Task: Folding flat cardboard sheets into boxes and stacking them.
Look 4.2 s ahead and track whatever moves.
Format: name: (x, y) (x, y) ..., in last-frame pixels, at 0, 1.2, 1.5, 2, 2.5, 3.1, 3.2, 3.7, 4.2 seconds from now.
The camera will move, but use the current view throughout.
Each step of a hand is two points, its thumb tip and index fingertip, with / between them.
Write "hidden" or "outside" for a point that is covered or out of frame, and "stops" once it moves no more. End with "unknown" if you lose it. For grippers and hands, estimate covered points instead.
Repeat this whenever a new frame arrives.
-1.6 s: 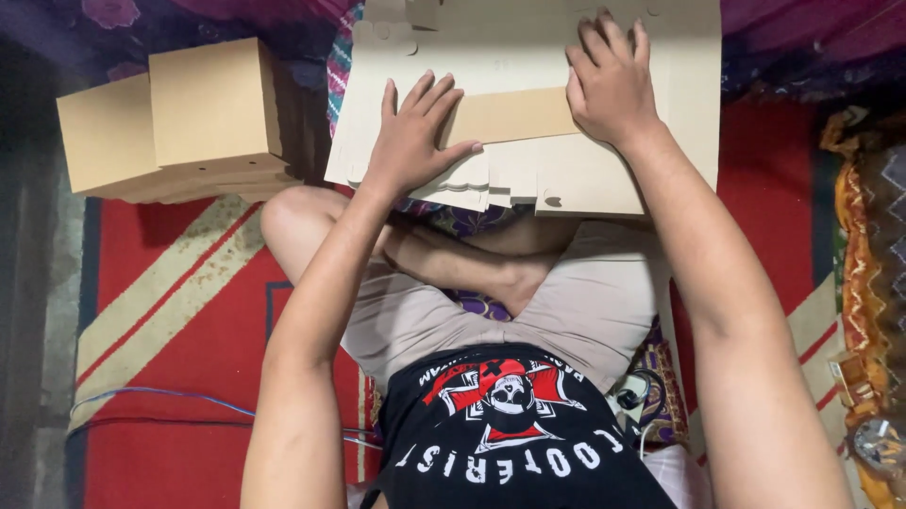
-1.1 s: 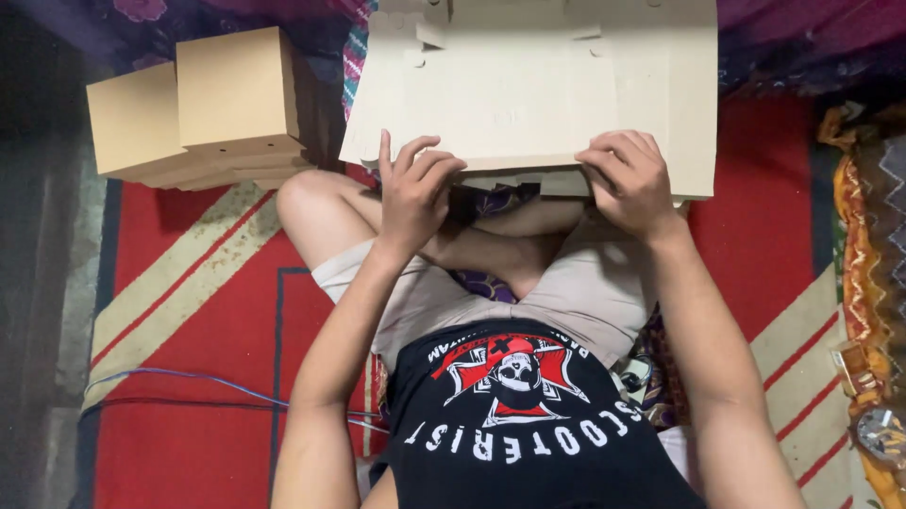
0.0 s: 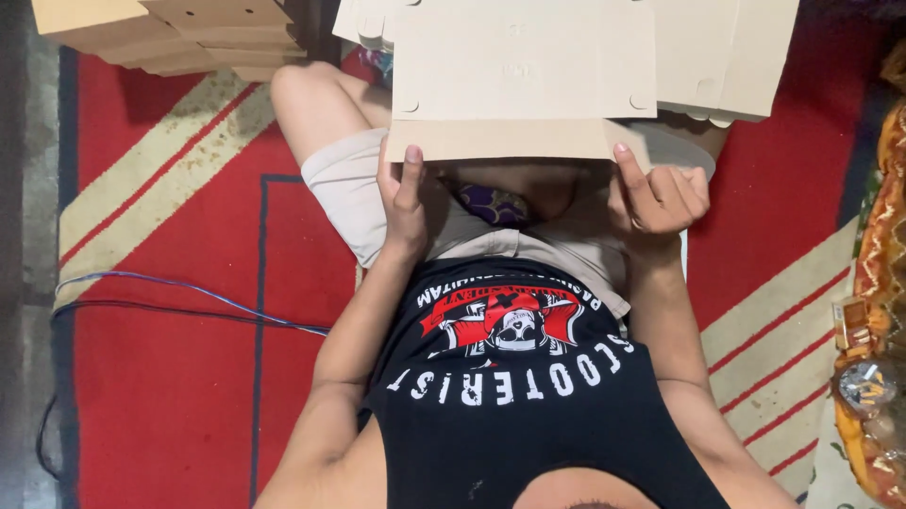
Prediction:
die-cut cardboard box blank: (521, 57) (528, 27) (521, 36) (526, 35) (526, 29) (511, 28) (510, 27) (524, 16) outside
left hand: (410, 151)/(414, 135) (468, 183)/(455, 130) (462, 170)/(465, 139) (473, 150)/(468, 119) (463, 145)/(468, 125) (452, 144)/(455, 117) (468, 150)/(462, 126) (446, 157)/(466, 149) (436, 173)/(466, 155)
right hand: (630, 160)/(610, 138) (568, 194)/(581, 179) (561, 187)/(546, 179) (579, 169)/(569, 169) (584, 157)/(566, 147) (580, 149)/(569, 141) (590, 144)/(568, 133) (582, 179)/(576, 165) (597, 187)/(571, 167)

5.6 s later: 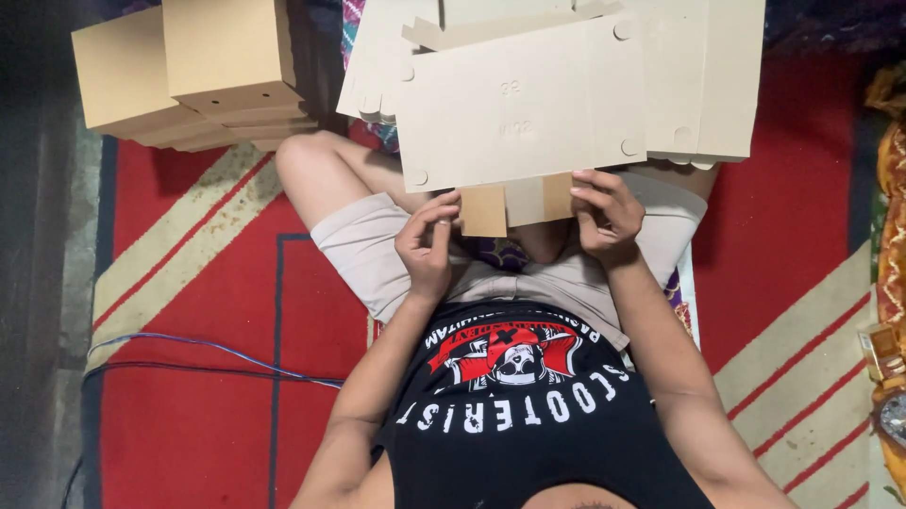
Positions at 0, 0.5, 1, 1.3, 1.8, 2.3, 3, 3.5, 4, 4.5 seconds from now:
die-cut cardboard box blank: (512, 78) (518, 84) (513, 84) (550, 81) (521, 35) (518, 46) (551, 36) (523, 23) (517, 41) (517, 47)
left hand: (447, 212)/(460, 211) (470, 197)/(467, 200) (464, 204)/(461, 191) (459, 204)/(455, 223) (459, 111)/(461, 113) (459, 143)/(457, 140) (459, 116)/(471, 124) (460, 108)/(464, 105) (458, 131)/(458, 130) (483, 147)/(467, 107)
right hand: (574, 193)/(570, 192) (584, 187)/(606, 209) (582, 206)/(573, 202) (605, 206)/(618, 183) (570, 104)/(580, 98) (586, 143)/(586, 128) (611, 125)/(602, 128) (585, 110)/(628, 74) (575, 145)/(619, 113) (558, 152)/(583, 99)

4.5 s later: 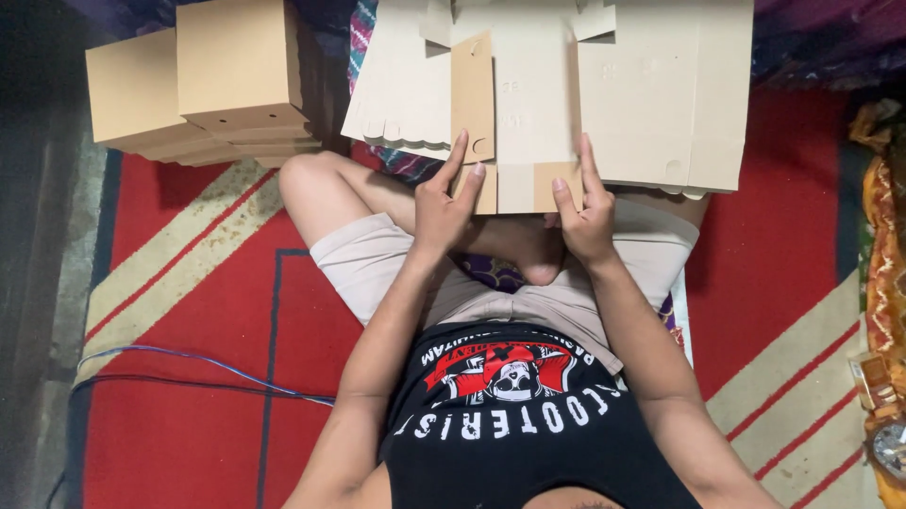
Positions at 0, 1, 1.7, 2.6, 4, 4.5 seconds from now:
die-cut cardboard box blank: (518, 78) (515, 80) (514, 83) (511, 85) (518, 95) (521, 97)
left hand: (484, 171)/(469, 133) (494, 178)/(480, 132) (491, 175)/(476, 130) (428, 190)/(430, 143) (455, 191)/(431, 158) (424, 246)/(451, 167)
right hand: (557, 177)/(581, 128) (557, 179)/(561, 139) (548, 182)/(562, 139) (522, 219)/(584, 150) (590, 189)/(640, 172) (591, 212)/(580, 186)

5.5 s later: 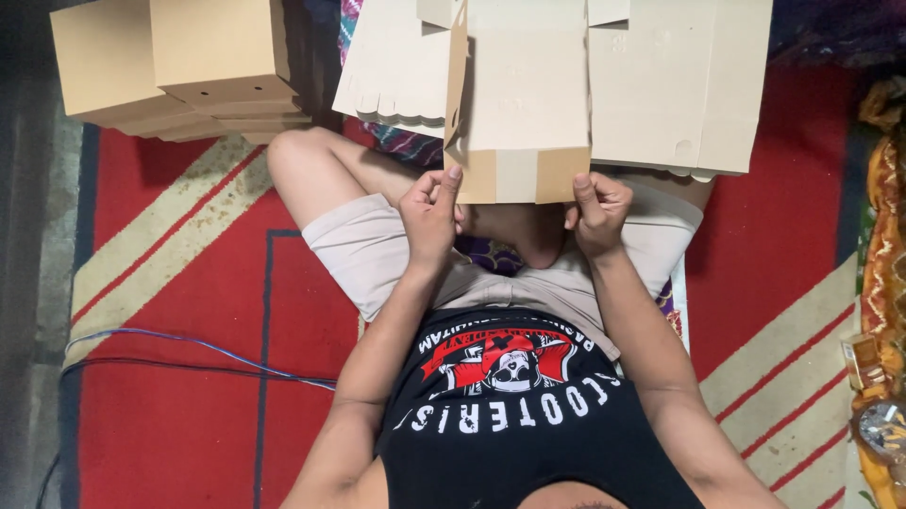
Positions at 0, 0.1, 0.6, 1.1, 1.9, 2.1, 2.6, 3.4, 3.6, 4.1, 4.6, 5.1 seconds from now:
die-cut cardboard box blank: (524, 71) (521, 71) (531, 67) (530, 73) (531, 85) (527, 90) (526, 99) (530, 98) (538, 103) (530, 110) (533, 119) (529, 132)
left hand: (454, 169)/(461, 178) (449, 169)/(459, 171) (460, 173)/(466, 200) (454, 168)/(459, 162) (452, 178)/(458, 187) (443, 164)/(456, 184) (453, 175)/(448, 200) (458, 176)/(455, 201) (466, 174)/(468, 194) (460, 175)/(460, 195) (460, 172)/(459, 192) (464, 163)/(466, 183)
right hand: (578, 174)/(571, 213) (577, 168)/(567, 194) (593, 164)/(574, 188) (582, 173)/(575, 178) (598, 185)/(594, 196) (588, 194)/(584, 194) (582, 184)/(585, 208) (588, 178)/(590, 198) (591, 189)/(594, 205) (584, 177)/(590, 200) stops

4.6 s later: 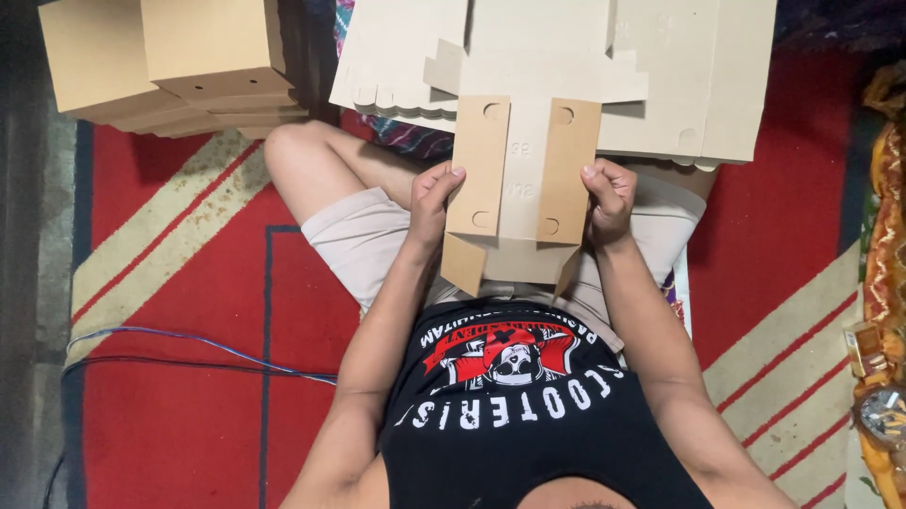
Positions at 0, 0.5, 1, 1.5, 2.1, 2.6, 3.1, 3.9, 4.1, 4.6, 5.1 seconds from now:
die-cut cardboard box blank: (531, 113) (527, 126) (525, 133) stops
left hand: (458, 168)/(457, 188) (462, 158)/(464, 178) (469, 155)/(456, 136) (469, 163)/(451, 116) (464, 156)/(452, 115) (463, 155)/(451, 114) (460, 152)/(450, 116) (466, 159)/(468, 91) stops
right hand: (588, 168)/(591, 193) (582, 173)/(586, 196) (588, 164)/(588, 188) (584, 165)/(592, 154) (580, 165)/(621, 143) (580, 165)/(626, 129) (585, 164)/(590, 128) (577, 164)/(585, 102) stops

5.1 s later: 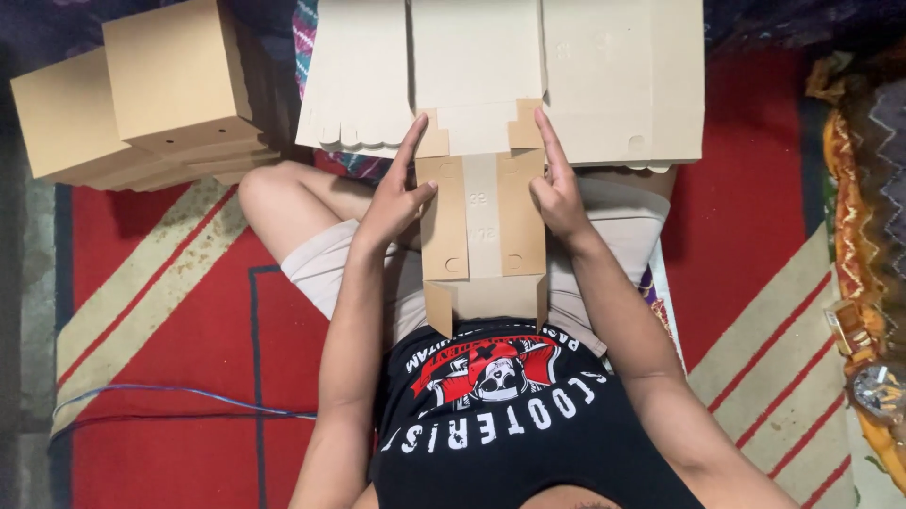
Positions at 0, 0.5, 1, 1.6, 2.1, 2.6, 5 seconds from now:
die-cut cardboard box blank: (480, 150) (475, 141) (475, 142) (475, 148) (474, 145) (477, 126) (470, 119)
left hand: (432, 187)/(426, 113) (426, 184)/(421, 145) (421, 181)/(420, 148) (370, 125)/(347, 83) (470, 94)/(423, 44) (442, 35)/(422, 32) outside
right hand: (538, 182)/(541, 107) (533, 180)/(532, 136) (535, 180)/(537, 142) (572, 133)/(633, 80) (473, 102)/(504, 37) (483, 58)/(501, 11) unknown

